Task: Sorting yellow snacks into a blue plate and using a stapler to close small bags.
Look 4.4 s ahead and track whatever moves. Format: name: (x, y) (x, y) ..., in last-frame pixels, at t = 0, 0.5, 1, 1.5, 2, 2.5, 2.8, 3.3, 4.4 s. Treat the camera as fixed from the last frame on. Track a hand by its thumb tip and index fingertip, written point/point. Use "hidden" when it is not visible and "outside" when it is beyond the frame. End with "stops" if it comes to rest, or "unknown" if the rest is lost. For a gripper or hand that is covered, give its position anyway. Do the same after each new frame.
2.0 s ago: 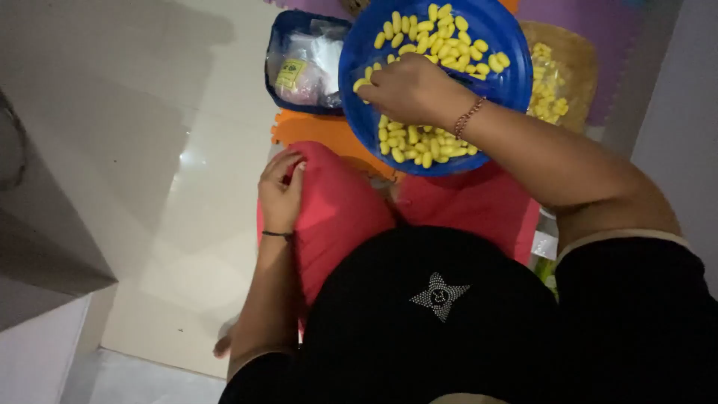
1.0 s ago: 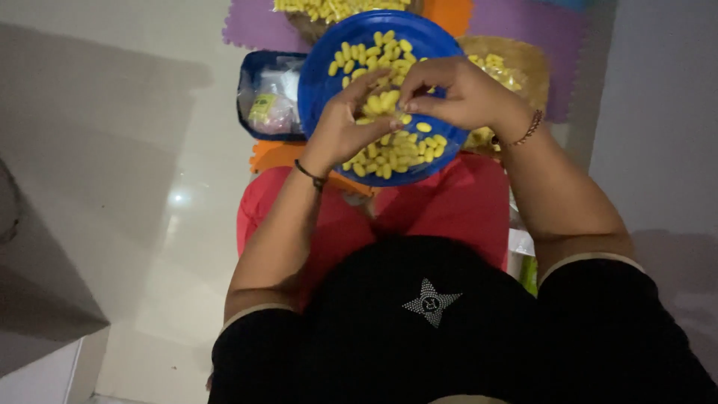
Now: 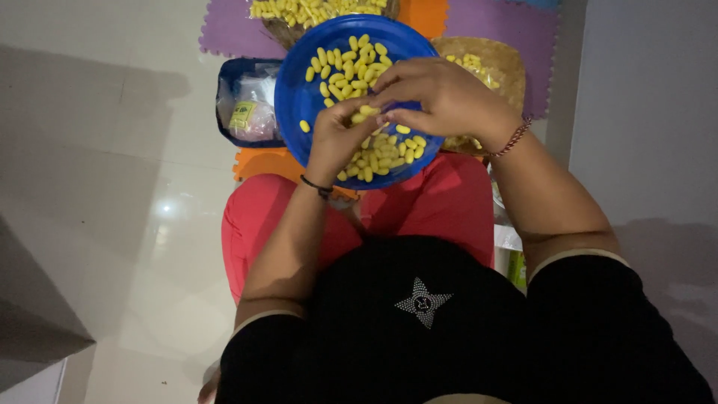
small clear bag of yellow snacks: (367, 112) (366, 115) (375, 118) (377, 122) (359, 120) (355, 122) (364, 123) (372, 124) (374, 116)
blue stapler: (402, 105) (402, 105) (402, 105) (402, 105) (400, 105) (427, 84) (413, 120) (406, 119) (411, 116)
left hand: (381, 121)/(380, 106) (380, 120)/(377, 114) (370, 115)/(371, 111) (380, 123)/(379, 112) (365, 120)/(367, 115) (368, 119)/(366, 111) (371, 121)/(368, 111) (376, 125)/(375, 113) (372, 116)/(367, 117)
right hand: (391, 116)/(376, 103) (384, 112)/(385, 112) (389, 114)/(388, 113) (388, 114)/(389, 112) (401, 123)/(399, 92) (428, 105)/(422, 67) (405, 140)/(405, 99) (405, 137)/(398, 97) (405, 129)/(405, 98)

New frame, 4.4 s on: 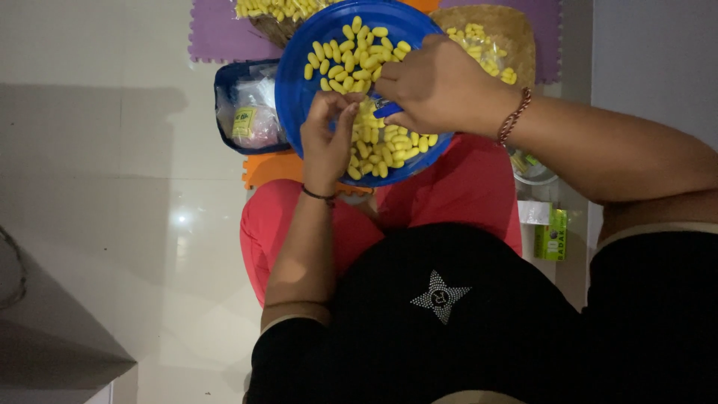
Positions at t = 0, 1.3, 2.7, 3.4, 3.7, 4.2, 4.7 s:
small clear bag of yellow snacks: (357, 107) (354, 113) (356, 115) (327, 83) (347, 90) (382, 107) (409, 115)
blue stapler: (386, 107) (385, 109) (377, 105) (387, 95) (385, 94) (367, 107) (346, 122)
left hand: (355, 107)/(350, 109) (367, 113)/(355, 94) (361, 125)/(358, 104) (328, 94)/(315, 85) (346, 103)/(333, 93) (382, 122)/(363, 95) (404, 120)/(419, 97)
right hand: (391, 116)/(386, 83) (393, 120)/(388, 82) (378, 113)/(385, 88) (381, 119)/(376, 77) (372, 107)/(370, 69) (392, 120)/(399, 100) (421, 128)/(431, 109)

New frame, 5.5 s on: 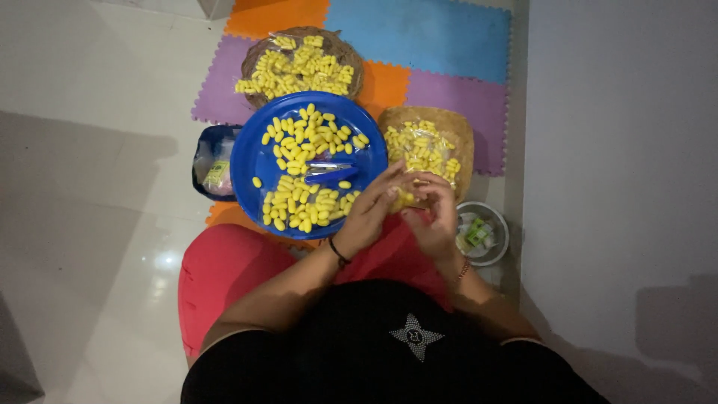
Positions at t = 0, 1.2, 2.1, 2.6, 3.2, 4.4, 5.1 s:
small clear bag of yellow snacks: (405, 198) (446, 142) hidden hidden hidden hidden hidden
left hand: (394, 188)/(410, 180) (325, 170)/(316, 138) (237, 161)/(229, 145) (226, 164)/(220, 151) (261, 170)/(254, 158) (313, 185)/(303, 166) (330, 193)/(327, 184)
right hand: (403, 206)/(420, 190) (449, 149)/(456, 149) (411, 251)/(415, 225) (433, 278)/(443, 249) (444, 276)/(450, 248) (337, 181)/(337, 181) (345, 190)/(338, 172)

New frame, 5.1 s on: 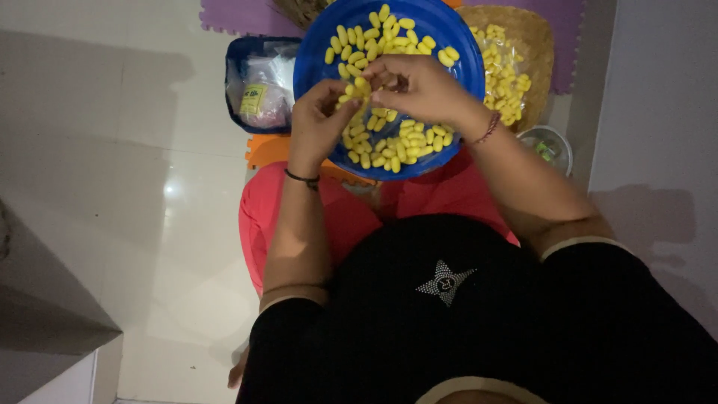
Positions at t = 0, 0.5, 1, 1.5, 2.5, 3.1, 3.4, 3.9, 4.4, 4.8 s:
blue stapler: (400, 94) (400, 94) (400, 94) (400, 94) (400, 94) (400, 94) (407, 91) (421, 74) (400, 101) (392, 102)
small clear bag of yellow snacks: (356, 89) (360, 95) (360, 103) (357, 101) (356, 102) (353, 101) (349, 100) (346, 104) (353, 111) (360, 107)
left hand: (357, 105)/(352, 94) (363, 104)/(360, 90) (369, 107)/(365, 101) (363, 106)/(364, 96) (363, 101)/(359, 97) (358, 99)/(357, 94) (357, 97)/(355, 91) (357, 101)/(352, 90) (366, 102)/(363, 96) (369, 102)/(365, 95)
right hand: (374, 99)/(365, 76) (375, 93)/(372, 92) (373, 105)/(375, 95) (377, 105)/(378, 99) (373, 108)/(374, 93) (392, 85)/(395, 86) (406, 115)/(400, 70) (420, 98)/(419, 54) (406, 113)/(402, 74) (401, 111)/(402, 84)

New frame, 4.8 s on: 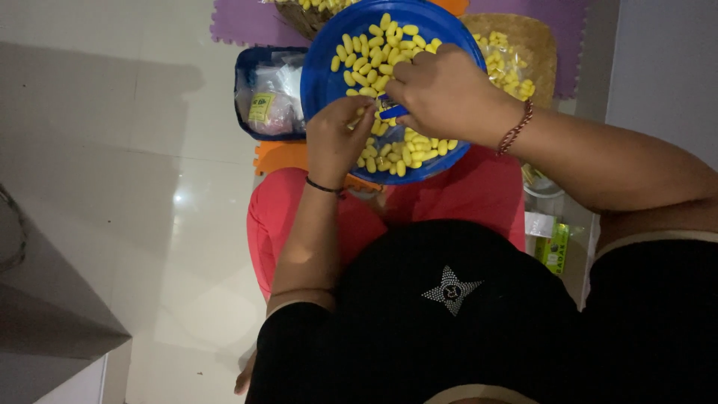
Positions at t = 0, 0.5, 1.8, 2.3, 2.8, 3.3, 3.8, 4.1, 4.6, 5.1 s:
blue stapler: (393, 108) (394, 106) (389, 111) (389, 111) (388, 111) (413, 90) (399, 101) hidden hidden hidden
small clear bag of yellow snacks: (362, 112) (369, 106) (365, 108) (365, 112) (363, 116) (352, 93) (351, 94) (368, 100) (383, 88) (375, 106)
left hand: (371, 108)/(367, 101) (370, 115)/(363, 97) (370, 111)/(366, 98) (370, 122)/(373, 87) (381, 124)/(375, 101) (353, 104)/(344, 82) (348, 106)/(339, 85) (369, 108)/(356, 84) (384, 109)/(357, 64) (380, 108)/(385, 72)
right hand: (403, 116)/(404, 89) (408, 110)/(400, 85) (401, 115)/(398, 89) (399, 118)/(395, 93) (392, 112)/(390, 94) (408, 111)/(410, 77) (387, 113)/(393, 74) (376, 124)/(380, 95) (390, 102)/(401, 85) (374, 119)/(390, 90)

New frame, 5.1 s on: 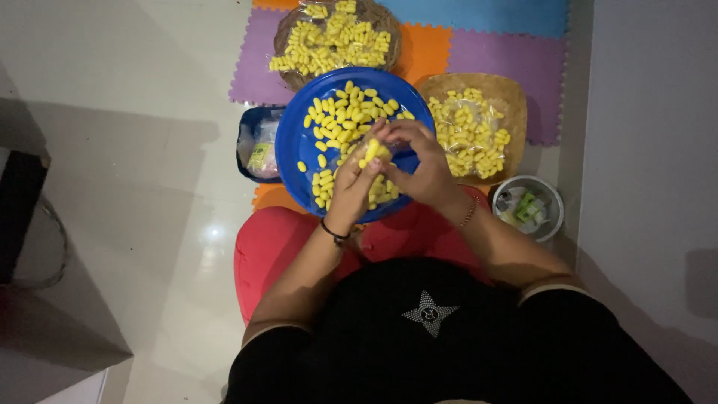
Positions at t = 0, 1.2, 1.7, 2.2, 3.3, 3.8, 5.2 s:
small clear bag of yellow snacks: (375, 153) (379, 150) (385, 159) (372, 159) (381, 159) (396, 153) (381, 155)
left hand: (379, 154)/(384, 125) (403, 175)/(360, 121) (377, 162)/(391, 129) (380, 157)/(379, 124) (370, 161)/(378, 121) (406, 174)/(369, 123) (387, 161)/(385, 125)
right hand: (374, 164)/(388, 140) (384, 166)/(390, 149) (379, 174)/(386, 150) (375, 179)/(383, 159) (381, 177)/(389, 149) (398, 160)/(405, 146) (382, 184)/(391, 162)

